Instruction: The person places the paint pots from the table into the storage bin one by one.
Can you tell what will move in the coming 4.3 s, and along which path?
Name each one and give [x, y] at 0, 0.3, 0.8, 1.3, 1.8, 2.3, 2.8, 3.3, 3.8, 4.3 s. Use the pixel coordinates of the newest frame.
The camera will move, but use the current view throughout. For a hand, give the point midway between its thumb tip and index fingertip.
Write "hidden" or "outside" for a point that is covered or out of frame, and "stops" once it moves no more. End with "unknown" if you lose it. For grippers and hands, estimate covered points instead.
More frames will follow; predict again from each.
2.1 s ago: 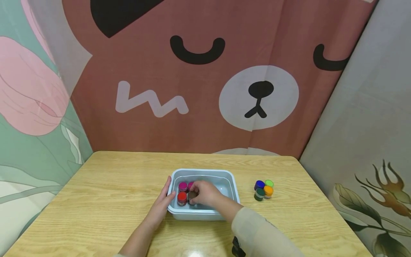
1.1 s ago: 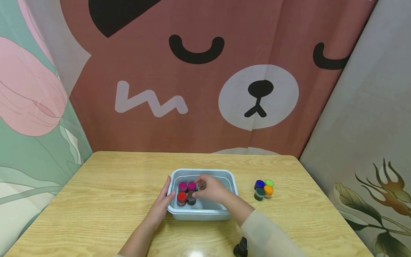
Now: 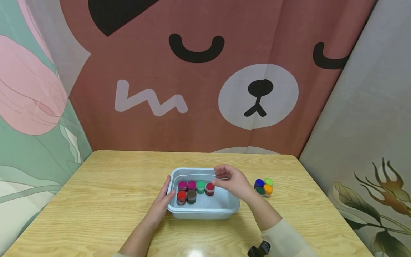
right hand: [215, 176] [225, 175] [244, 175] [261, 178] [270, 183] [271, 186] [269, 187] [268, 188] [269, 189] [273, 186]

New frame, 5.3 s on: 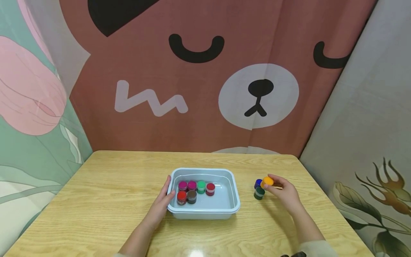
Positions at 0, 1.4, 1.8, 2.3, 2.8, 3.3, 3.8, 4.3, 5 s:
orange paint pot: [267, 183] [239, 176] [226, 178] [213, 183] [205, 187] [202, 191] [202, 194] stops
right hand: [268, 180] [239, 174] [225, 177] [212, 181] [205, 187] [202, 192] [201, 196] [201, 195] [207, 186]

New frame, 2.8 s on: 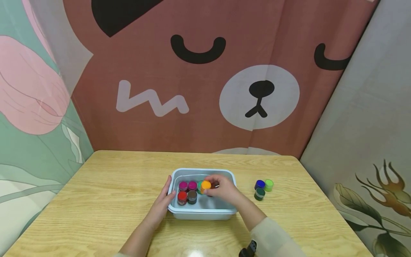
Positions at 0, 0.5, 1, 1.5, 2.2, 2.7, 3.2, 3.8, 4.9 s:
orange paint pot: [205, 187] [203, 192] [202, 194] stops
right hand: [206, 187] [202, 192] [202, 196] [202, 196] [208, 186] [218, 180] [234, 176] [252, 179] [261, 190]

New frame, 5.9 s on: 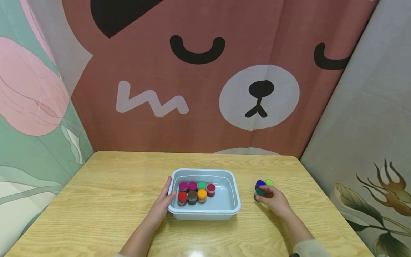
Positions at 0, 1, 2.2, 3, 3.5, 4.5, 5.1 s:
dark green paint pot: [259, 193] [254, 184] [228, 178] [214, 188] [213, 192] [211, 195] [212, 198]
right hand: [260, 193] [255, 182] [228, 176] [214, 187] [212, 194] [210, 198] [211, 192]

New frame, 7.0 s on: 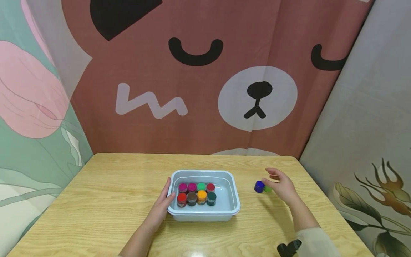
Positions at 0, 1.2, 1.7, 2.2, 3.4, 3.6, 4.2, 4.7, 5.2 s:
lime green paint pot: [268, 188] [269, 185] [268, 185] [270, 185] [257, 174] [252, 173] [235, 174] [219, 179] [205, 189]
right hand: [266, 175] [270, 183] [270, 184] [272, 183] [258, 171] [253, 170] [235, 172] [218, 178] [204, 188]

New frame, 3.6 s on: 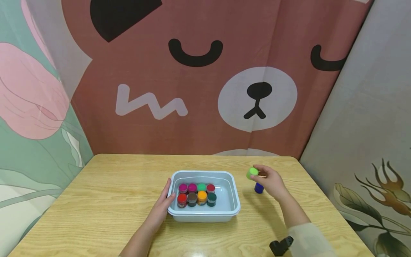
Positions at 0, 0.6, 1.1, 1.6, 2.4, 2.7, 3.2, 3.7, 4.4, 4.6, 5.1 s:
lime green paint pot: [252, 173] [235, 175] [219, 180] [205, 189] [199, 198] [198, 200] [197, 205] stops
right hand: [253, 171] [235, 172] [218, 179] [205, 189] [198, 199] [197, 202] [198, 201] [199, 199] [210, 186] [217, 182] [234, 175]

